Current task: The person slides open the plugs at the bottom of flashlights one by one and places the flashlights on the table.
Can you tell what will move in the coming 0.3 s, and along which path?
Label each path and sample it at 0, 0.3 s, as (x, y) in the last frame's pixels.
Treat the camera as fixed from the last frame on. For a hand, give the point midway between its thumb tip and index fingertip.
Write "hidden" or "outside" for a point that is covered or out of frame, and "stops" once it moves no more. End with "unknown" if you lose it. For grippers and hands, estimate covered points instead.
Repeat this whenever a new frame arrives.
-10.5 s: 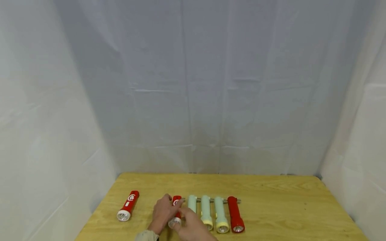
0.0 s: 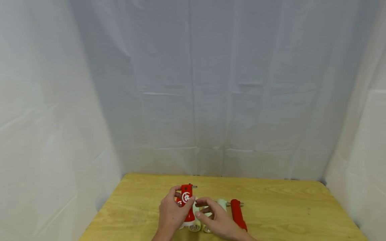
right hand: (191, 202) (185, 216)

